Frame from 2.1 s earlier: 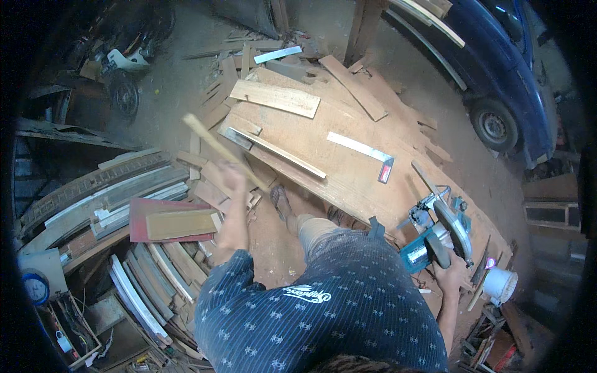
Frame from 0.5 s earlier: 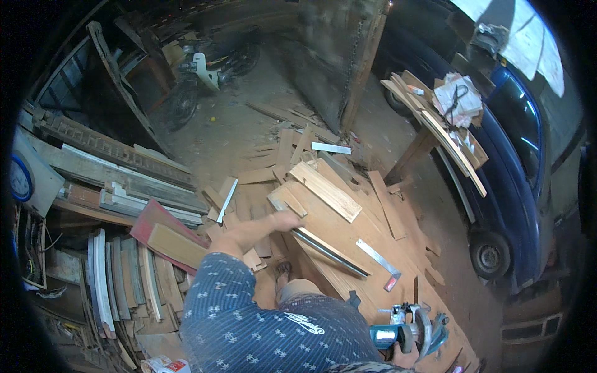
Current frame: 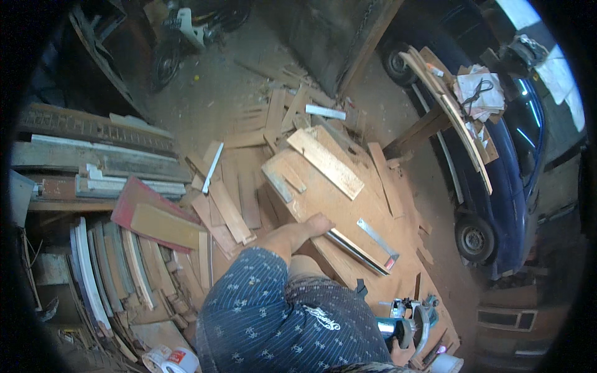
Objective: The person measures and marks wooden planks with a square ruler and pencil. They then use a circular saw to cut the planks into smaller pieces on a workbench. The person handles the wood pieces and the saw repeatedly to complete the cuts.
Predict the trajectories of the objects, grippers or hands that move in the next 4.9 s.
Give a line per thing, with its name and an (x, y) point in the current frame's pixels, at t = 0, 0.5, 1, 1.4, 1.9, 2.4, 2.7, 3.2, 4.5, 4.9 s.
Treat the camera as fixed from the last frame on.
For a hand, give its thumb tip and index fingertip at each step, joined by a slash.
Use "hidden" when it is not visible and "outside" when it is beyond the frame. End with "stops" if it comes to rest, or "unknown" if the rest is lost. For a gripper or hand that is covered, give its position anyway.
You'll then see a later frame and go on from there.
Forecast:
teal circular saw: (407, 326) (406, 322) (400, 317) (392, 299) (376, 280) (370, 273) (366, 271) (361, 265) (341, 244) (330, 235)
wooden plank with dark edge: (353, 249) (328, 220) (326, 216) (320, 210) stops
left hand: (325, 227)/(326, 227) (302, 191)/(304, 191) (325, 207)/(330, 196) (373, 280)/(364, 281) (357, 267)/(349, 266) (350, 261)/(342, 261) (345, 257)/(336, 257) (341, 254)/(334, 253) (318, 231)/(313, 233) (310, 221)/(304, 222)
right hand: (397, 339)/(409, 333) (393, 342)/(400, 334) (390, 326)/(398, 324) (391, 312)/(397, 309) (380, 294)/(384, 289) (375, 289)/(378, 283) (370, 286)/(373, 279) (364, 283)/(367, 276) (343, 262)/(348, 257) (332, 252)/(337, 248)

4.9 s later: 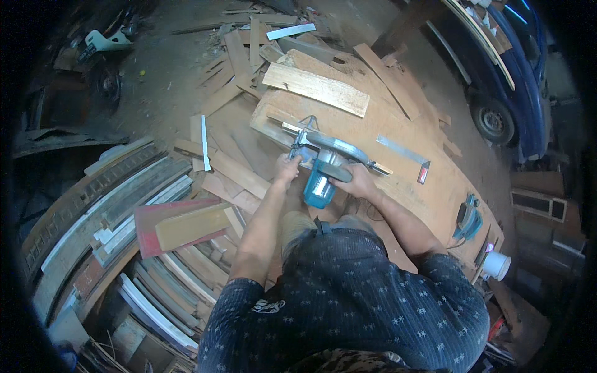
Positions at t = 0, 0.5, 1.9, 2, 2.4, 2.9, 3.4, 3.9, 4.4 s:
teal circular saw: (326, 162) (307, 156) (298, 155) (321, 161) (454, 217) (455, 243) (455, 236) stops
wooden plank with dark edge: (369, 165) (369, 165) (369, 165) (369, 165) (364, 157) (360, 158) (392, 149) (342, 165) (340, 157)
left hand: (302, 156)/(297, 159) (282, 151)/(279, 154) (263, 153)/(258, 156) (285, 158)/(278, 160) (366, 170)/(366, 156) (352, 156)/(353, 152) (370, 136)/(367, 125) (311, 159)/(298, 151) (341, 165)/(346, 150)
right hand: (332, 182)/(338, 174) (310, 176)/(317, 169) (302, 182)/(304, 167) (329, 190)/(330, 173) (445, 237)/(450, 227) (446, 257)/(450, 251) (450, 250)/(453, 245) stops

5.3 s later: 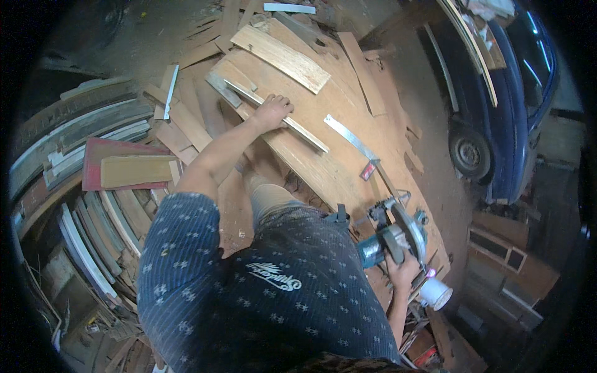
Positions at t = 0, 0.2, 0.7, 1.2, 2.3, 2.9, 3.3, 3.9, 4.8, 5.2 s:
teal circular saw: (394, 238) (379, 220) (347, 191) (338, 183) (303, 157) (273, 132) (247, 115) (216, 96) (374, 163) (415, 221)
thin wood sliver: hidden hidden hidden hidden hidden hidden hidden hidden (253, 122) (268, 130)
left hand: (288, 125)/(292, 113) (325, 167)/(318, 160) (325, 174)/(317, 174) (314, 169)/(305, 167) (277, 145)/(272, 144) (251, 127)/(247, 128) (229, 113)/(227, 114) (206, 99)/(205, 100) (261, 125)/(260, 131) (274, 128)/(264, 134)
right hand: (387, 253)/(397, 248) (381, 238)/(387, 234) (349, 212)/(354, 205) (340, 205)/(346, 198) (300, 180)/(309, 173) (269, 157)/(278, 152) (240, 140)/(249, 134) (207, 119)/(220, 112) (384, 161)/(382, 159) (397, 207)/(401, 202)

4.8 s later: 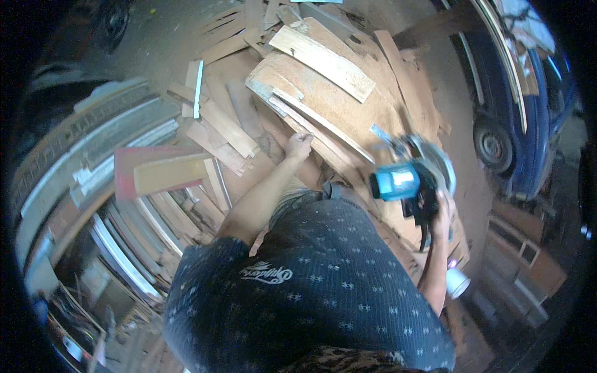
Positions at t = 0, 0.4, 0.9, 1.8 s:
teal circular saw: (418, 177) (443, 217) (423, 204) (434, 217)
wooden plank with dark edge: (325, 124) (325, 124) (325, 124) (331, 147)
thin wood sliver: (302, 131) (313, 135) (162, 37) hidden
left hand: (311, 134)/(308, 139) (319, 133)/(309, 138) (209, 39)/(192, 47) (310, 129)/(307, 132)
right hand: (433, 186)/(429, 181) (430, 206)/(433, 201) (398, 204)/(401, 206) (364, 174)/(366, 171)

